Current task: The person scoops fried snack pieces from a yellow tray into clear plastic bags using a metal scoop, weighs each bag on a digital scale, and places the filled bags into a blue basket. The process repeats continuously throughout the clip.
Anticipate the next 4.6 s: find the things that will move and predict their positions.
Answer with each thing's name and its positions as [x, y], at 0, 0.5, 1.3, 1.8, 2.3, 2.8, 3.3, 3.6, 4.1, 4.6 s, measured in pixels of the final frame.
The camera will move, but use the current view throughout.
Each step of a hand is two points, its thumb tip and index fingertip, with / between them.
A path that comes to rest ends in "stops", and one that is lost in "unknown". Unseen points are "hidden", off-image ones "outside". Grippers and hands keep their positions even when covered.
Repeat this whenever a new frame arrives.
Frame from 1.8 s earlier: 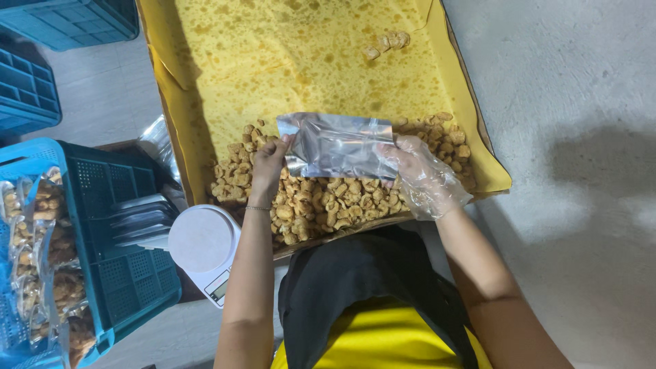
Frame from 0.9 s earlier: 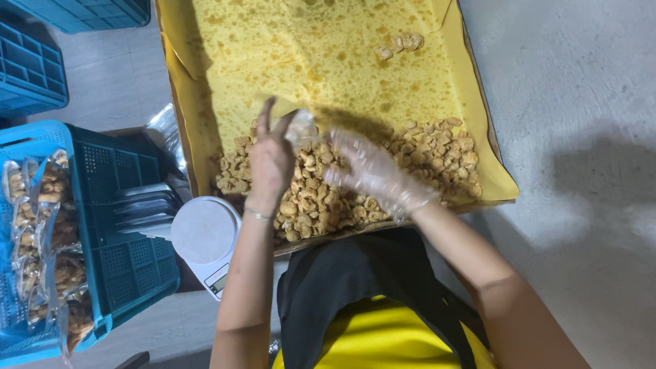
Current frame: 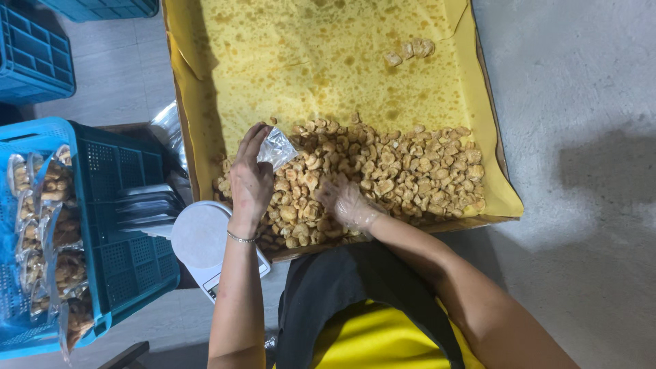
clear and silver foil pouch: [276, 149] [292, 145] [360, 144] [325, 147] [304, 151] [304, 150] [357, 153] [359, 150] [355, 152] [320, 174]
handful of fried snack pieces: hidden [343, 171] [370, 145] hidden hidden hidden hidden hidden hidden hidden
handful of fried snack pieces: hidden hidden hidden hidden hidden [365, 185] [390, 127] [380, 130] hidden hidden
left hand: [258, 167]/[267, 128] [282, 161]/[282, 120] [371, 161]/[350, 123] [321, 163]/[314, 126] [294, 168]/[286, 132] [296, 172]/[286, 128] [359, 172]/[340, 131] [360, 168]/[345, 126] [353, 168]/[353, 132] [307, 190]/[318, 153]
right hand: [348, 195]/[330, 188] [346, 172]/[337, 166] [383, 120]/[390, 103] [378, 177]/[400, 153] [356, 200]/[357, 173] [359, 195]/[355, 181] [414, 126]/[388, 110] [383, 128]/[383, 102] [361, 177]/[364, 109] [391, 131]/[392, 110]

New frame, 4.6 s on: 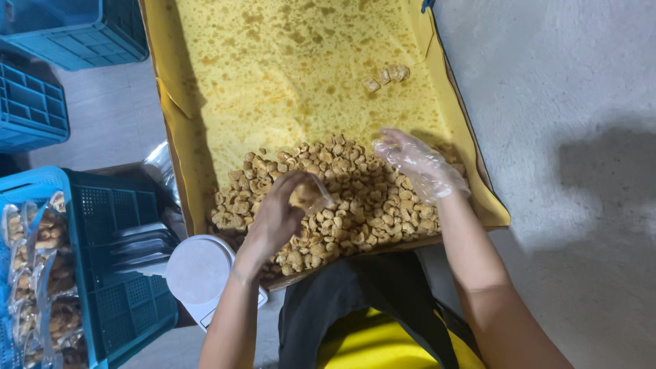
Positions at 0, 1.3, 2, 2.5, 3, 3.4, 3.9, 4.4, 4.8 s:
clear and silver foil pouch: [311, 194] [323, 179] [334, 170] [325, 170] [312, 173] [302, 185] [298, 193] [311, 165] [320, 162]
handful of fried snack pieces: hidden [369, 163] [335, 168] [324, 169] hidden hidden hidden hidden hidden
fried snack piece: hidden hidden hidden hidden hidden hidden hidden [363, 158] [319, 153]
left hand: [299, 209]/[308, 174] [322, 198]/[314, 162] [331, 187]/[325, 155] [318, 185]/[319, 152] [301, 185]/[305, 155] [290, 200]/[295, 166] [283, 213]/[289, 173] [303, 185]/[307, 149] [311, 177]/[313, 145]
right hand: [377, 150]/[378, 129] [363, 156]/[359, 145] [350, 140]/[360, 126] [377, 131]/[385, 119] [379, 166]/[376, 154] [379, 143]/[376, 146] [369, 176]/[365, 174] [360, 165]/[359, 161] [341, 150]/[327, 126]

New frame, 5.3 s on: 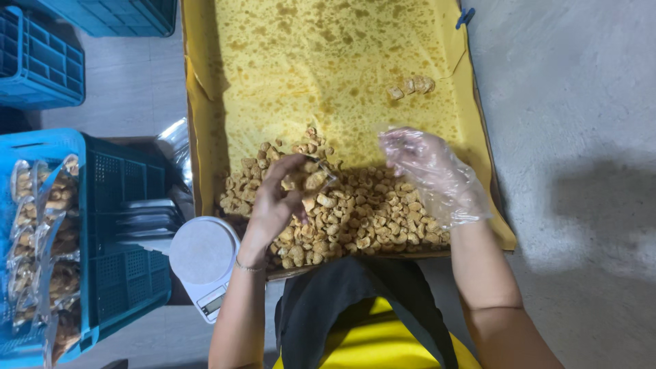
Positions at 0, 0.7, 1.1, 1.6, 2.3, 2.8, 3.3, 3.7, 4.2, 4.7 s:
clear and silver foil pouch: [314, 177] [228, 238] [151, 292] [126, 302] [168, 228] [245, 140] [264, 155] [266, 144] [269, 134] [241, 174]
left hand: [302, 191]/[307, 158] [207, 265]/[201, 224] [125, 316]/[106, 284] [77, 344]/[33, 329] [136, 219]/[129, 229] [208, 108]/[203, 123] [247, 129]/[251, 122] [230, 102]/[241, 113] [241, 121]/[228, 134] [228, 164]/[221, 170]
right hand: [389, 150]/[381, 134] [317, 191]/[311, 180] [252, 228]/[244, 218] [248, 228]/[243, 217] [278, 221]/[274, 209] [306, 177]/[286, 153] [319, 166]/[307, 159] [318, 165]/[300, 158] [316, 164]/[300, 157] [326, 177]/[327, 172]

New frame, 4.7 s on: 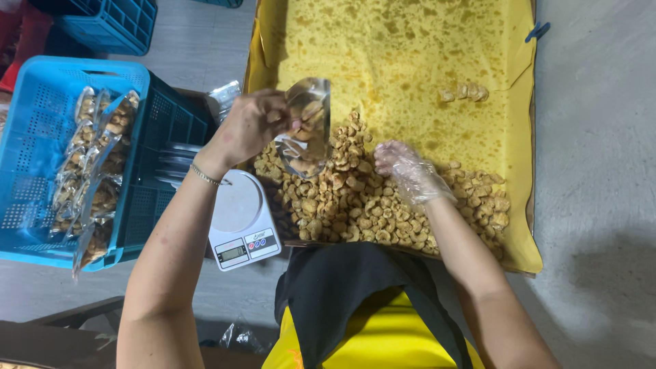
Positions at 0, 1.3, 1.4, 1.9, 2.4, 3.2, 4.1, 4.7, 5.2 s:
clear and silver foil pouch: [305, 127] [301, 182] [300, 182] [295, 186] [298, 117] [300, 100] [338, 220] [339, 186] [333, 207]
left hand: [295, 115]/[287, 120] [288, 184]/[292, 175] [289, 184]/[297, 176] [288, 181]/[288, 176] [275, 126]/[273, 123] [277, 68]/[277, 72] [317, 163]/[318, 173] [316, 130]/[318, 143] [317, 156]/[321, 143]
right hand: [375, 154]/[376, 151] [303, 164]/[297, 160] [304, 166]/[299, 165] [283, 169]/[289, 176] [350, 152]/[345, 139] [342, 138]/[330, 132] [329, 173]/[327, 165] [359, 140]/[351, 129] [341, 164]/[331, 156]

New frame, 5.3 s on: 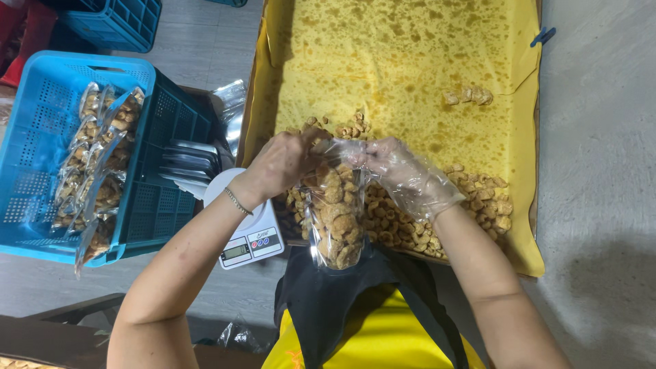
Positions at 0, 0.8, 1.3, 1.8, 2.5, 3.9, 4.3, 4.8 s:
clear and silver foil pouch: [336, 205] [332, 209] [326, 210] [140, 125] [141, 75] [128, 84] stops
clear and silver foil pouch: hidden hidden hidden hidden hidden hidden [224, 196] [223, 149]
left hand: [321, 154]/[324, 139] [324, 175]/[308, 170] [280, 169]/[274, 167] [137, 132]/[148, 101] [160, 92]/[136, 62] [212, 205]/[189, 213] [199, 202]/[202, 201] [277, 155]/[275, 160]
right hand: [347, 160]/[336, 153] [351, 165]/[343, 164] [344, 159]/[341, 162] [181, 97]/[156, 89] [157, 59]/[147, 60] [214, 131]/[212, 127] [228, 139]/[227, 137] [301, 134]/[291, 133]

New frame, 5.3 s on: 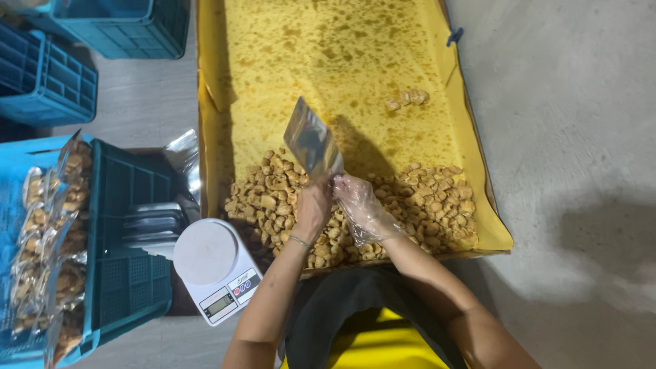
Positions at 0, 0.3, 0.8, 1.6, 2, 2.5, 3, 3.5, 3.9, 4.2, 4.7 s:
clear and silver foil pouch: [313, 141] [329, 148] [341, 165] [319, 185] [323, 177] [321, 178] [340, 170] [333, 167] [264, 162] [245, 193] [277, 185]
left hand: [325, 182]/[326, 178] [338, 183]/[339, 180] [330, 187]/[330, 166] [269, 173]/[267, 163] [279, 175]/[275, 177] [280, 168]/[274, 164] [285, 166]/[288, 176] [315, 177]/[324, 170] [247, 182]/[257, 149] [232, 213]/[232, 180] [265, 204]/[264, 171]
right hand: [339, 187]/[331, 191] [346, 180]/[342, 185] [343, 168]/[339, 160] [370, 178]/[352, 167] [366, 184]/[356, 172] [386, 201]/[365, 176] [395, 170]/[391, 159] [334, 182]/[339, 167] [306, 171]/[307, 143] [279, 262]/[254, 233] [331, 228]/[322, 209]

